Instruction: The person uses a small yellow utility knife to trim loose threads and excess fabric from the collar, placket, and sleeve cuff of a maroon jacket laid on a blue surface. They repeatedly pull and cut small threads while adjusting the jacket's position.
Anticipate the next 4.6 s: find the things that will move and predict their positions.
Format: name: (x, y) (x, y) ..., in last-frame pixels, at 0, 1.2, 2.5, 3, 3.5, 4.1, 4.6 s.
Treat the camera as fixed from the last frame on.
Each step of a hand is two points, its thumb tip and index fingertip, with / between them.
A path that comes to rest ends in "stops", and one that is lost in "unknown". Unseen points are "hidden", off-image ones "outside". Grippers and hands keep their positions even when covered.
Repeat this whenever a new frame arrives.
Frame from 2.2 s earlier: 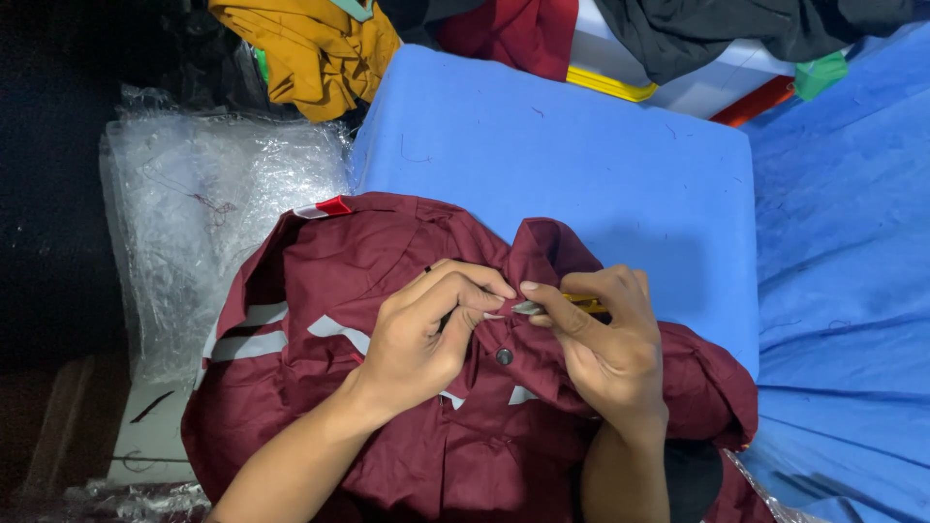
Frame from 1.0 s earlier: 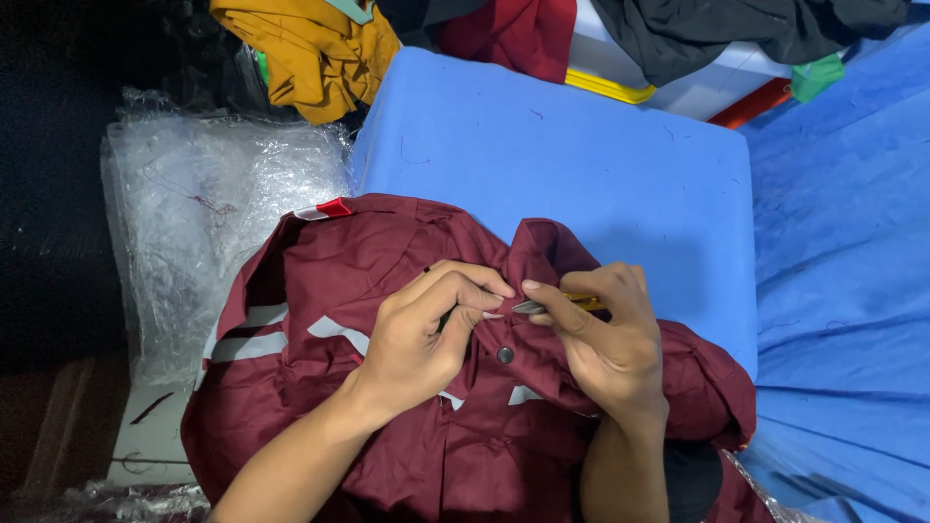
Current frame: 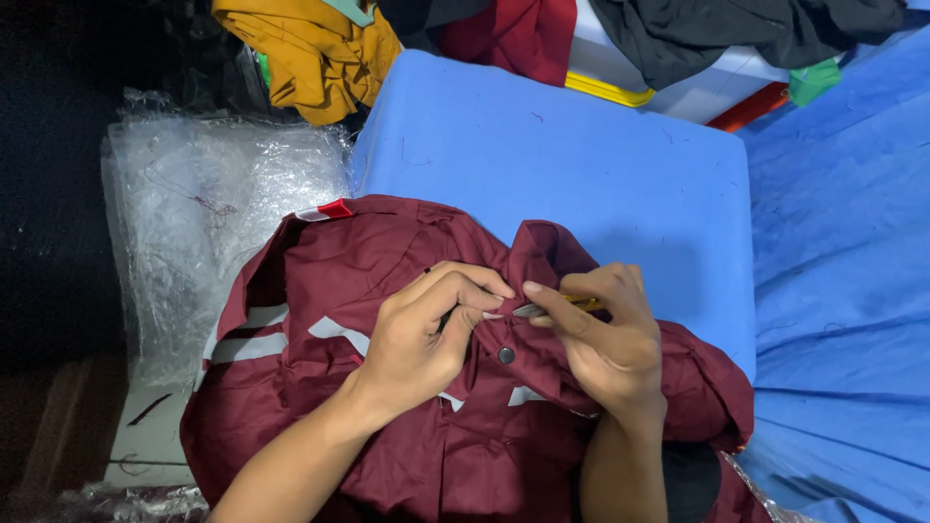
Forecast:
yellow thread snips: (562, 305) (555, 332) (549, 357) (554, 352) stops
right hand: (538, 298)/(525, 290) (530, 332)/(523, 322) (526, 309)/(526, 311) (536, 306)/(533, 313) (527, 308)/(527, 310) stops

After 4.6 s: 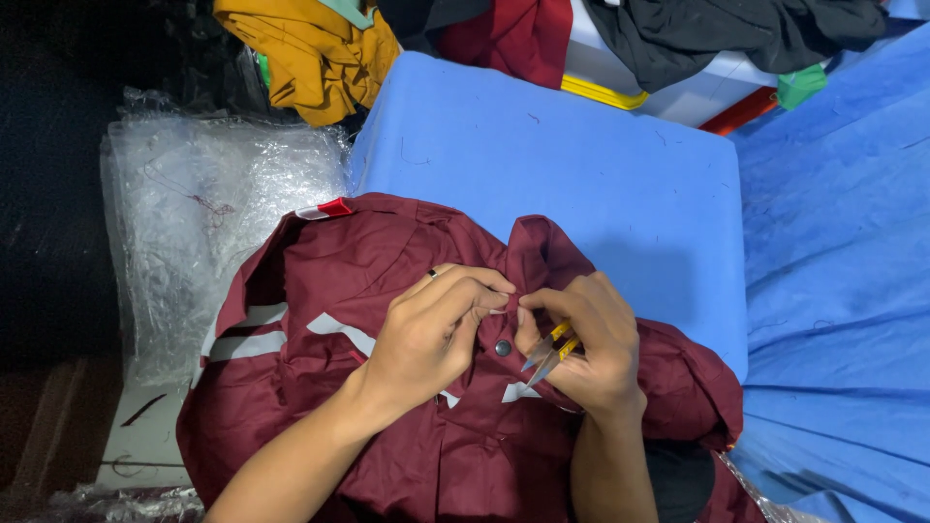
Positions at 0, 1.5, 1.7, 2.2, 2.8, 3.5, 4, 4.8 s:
yellow thread snips: (552, 347) (533, 304) (532, 305) (531, 307) (529, 313) (540, 299) (533, 303) (533, 304)
right hand: (523, 303)/(523, 305) (517, 306)/(531, 275) (518, 304)/(528, 281) (517, 304)/(525, 278) (520, 307)/(523, 290) (531, 295)/(539, 278) (524, 299)/(532, 283) (525, 300)/(531, 285)

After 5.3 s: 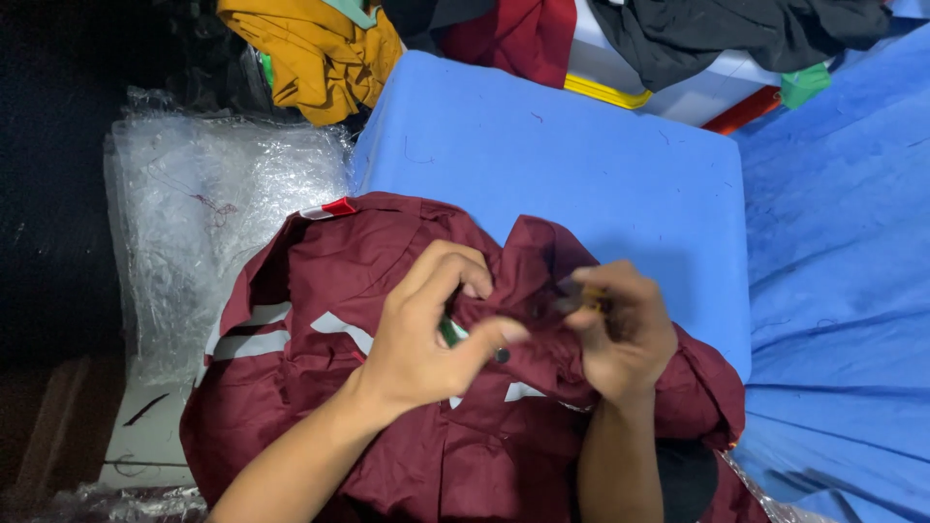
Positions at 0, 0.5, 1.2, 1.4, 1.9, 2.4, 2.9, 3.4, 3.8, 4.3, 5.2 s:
maroon jacket with reflective stripes: (472, 400) (478, 411) (454, 413) (449, 410) (440, 414) (435, 411) (405, 407) (421, 395) (414, 385) (440, 402) (427, 363)
yellow thread snips: (587, 299) (707, 299) (688, 324) (675, 330) (648, 330) (633, 354) (598, 370) (673, 297) (661, 280) (699, 294) (658, 265)
left hand: (521, 316)/(485, 293) (513, 298)/(505, 256) (313, 192)/(323, 225) (311, 190)/(301, 196) (473, 304)/(475, 291) (442, 269)/(428, 216) (214, 167)/(205, 251) (279, 202)/(189, 137) (597, 446)/(583, 381) (435, 398)/(472, 392) (456, 189)/(449, 170)
right hand: (573, 311)/(582, 272) (683, 255)/(644, 247) (633, 294)/(637, 290) (635, 307)/(635, 316) (600, 293)/(601, 294) (573, 329)/(580, 320) (559, 384)/(580, 353) (654, 262)/(646, 264) (633, 250)/(624, 272) (647, 274)/(644, 277) (613, 249)/(613, 254)

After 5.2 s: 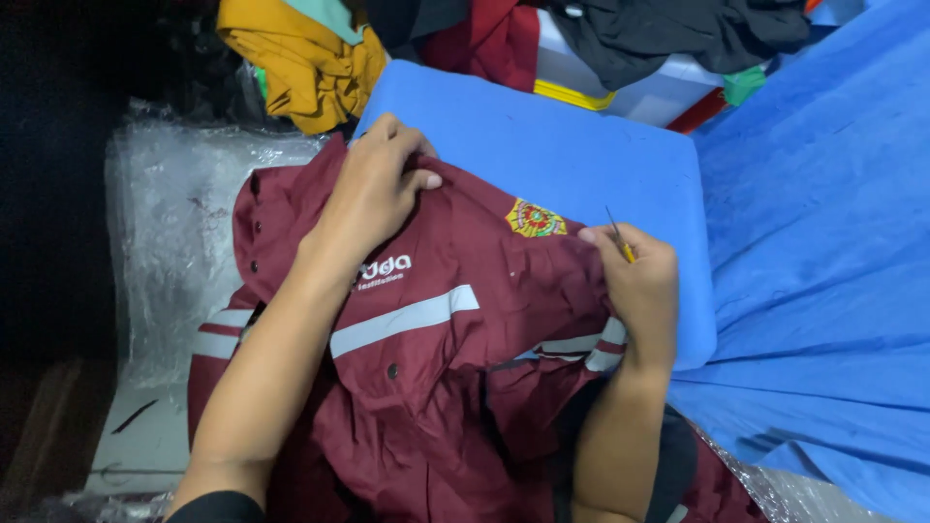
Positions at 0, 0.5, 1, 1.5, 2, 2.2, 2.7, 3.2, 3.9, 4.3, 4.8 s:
yellow thread snips: (625, 247) (659, 265) (565, 267) (547, 294) (542, 292) (535, 298) (616, 272) (620, 296) (648, 259) (620, 328) (725, 286)
left hand: (438, 180)/(430, 163) (522, 305)/(506, 235) (460, 336)/(501, 233) (460, 333)/(499, 234) (463, 335)/(499, 233) (464, 334)/(499, 232) (463, 333)/(500, 232) (454, 329)/(500, 235) (441, 219)/(441, 178) (473, 249)/(475, 253) (479, 255)/(463, 265)
right hand: (585, 235)/(585, 239) (619, 228)/(625, 225) (528, 269)/(530, 270) (534, 285)/(510, 277) (519, 291)/(502, 280) (542, 294)/(502, 286) (581, 251)/(579, 250) (577, 304)/(596, 287) (622, 247)/(622, 226) (620, 335)/(574, 304) (694, 237)/(662, 223)

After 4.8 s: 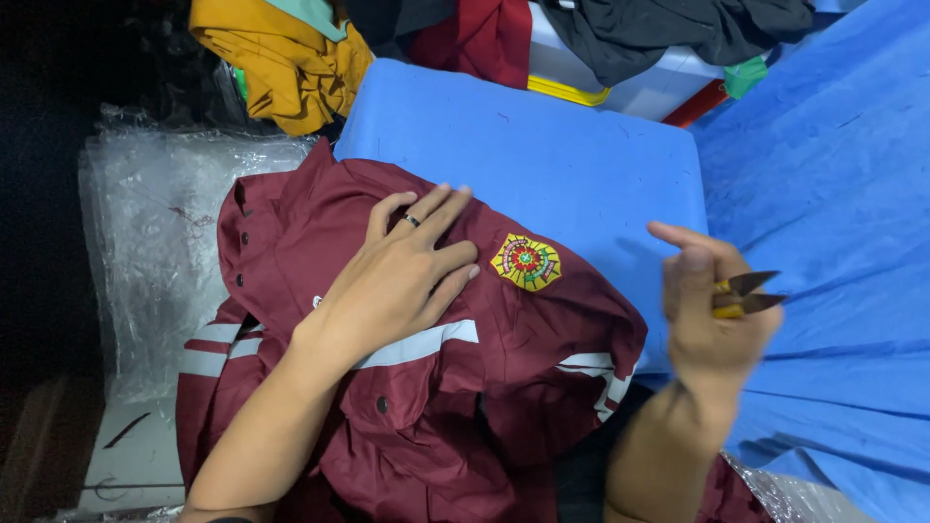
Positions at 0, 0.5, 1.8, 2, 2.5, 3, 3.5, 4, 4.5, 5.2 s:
yellow thread snips: (731, 296) (538, 261) (563, 271) (583, 254) (583, 249) (616, 300) (612, 326) (647, 289) (593, 286) (609, 272)
left hand: (473, 267)/(457, 276) (470, 272)/(455, 279) (460, 286)/(511, 275) (459, 286)/(508, 275) (461, 286)/(510, 273) (451, 238)/(465, 225) (471, 342)/(454, 298) (496, 272)/(474, 276) (492, 260)/(510, 252) (539, 371)/(480, 310)
right hand: (698, 246)/(664, 229) (502, 257)/(493, 239) (552, 264)/(516, 238) (585, 254)/(537, 224) (576, 245)/(547, 211) (561, 316)/(599, 297) (605, 368)/(592, 317) (582, 279)/(591, 255) (557, 274)/(543, 257) (568, 245)/(565, 239)

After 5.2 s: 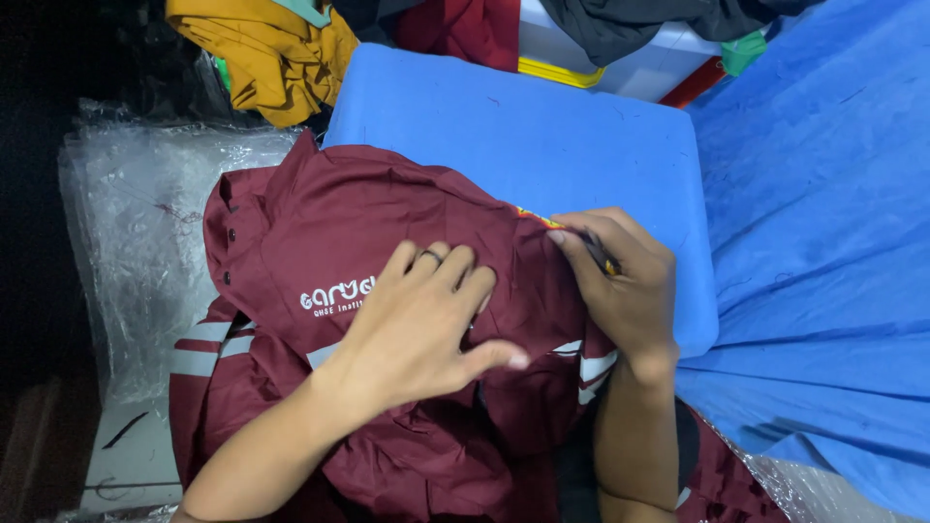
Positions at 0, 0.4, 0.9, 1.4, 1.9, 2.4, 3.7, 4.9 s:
maroon jacket with reflective stripes: (403, 356) (403, 356) (392, 336) (401, 341) (390, 343) (386, 335) (388, 325) (387, 319)
yellow thread snips: (602, 257) (633, 292) (623, 277) (619, 219) (634, 282) (679, 246) (596, 336) (535, 271)
left hand: (531, 361)/(470, 300) (476, 339)/(444, 299) (393, 225)/(363, 234) (529, 343)/(435, 290) (419, 294)/(414, 238) (391, 284)/(416, 188) (392, 293)/(417, 180) (410, 205)/(414, 179)
right hand: (559, 230)/(556, 224) (621, 306)/(616, 284) (589, 273)/(584, 262) (597, 203)/(597, 204) (618, 295)/(631, 245) (614, 231)/(666, 221) (581, 347)/(604, 264) (490, 256)/(496, 246)

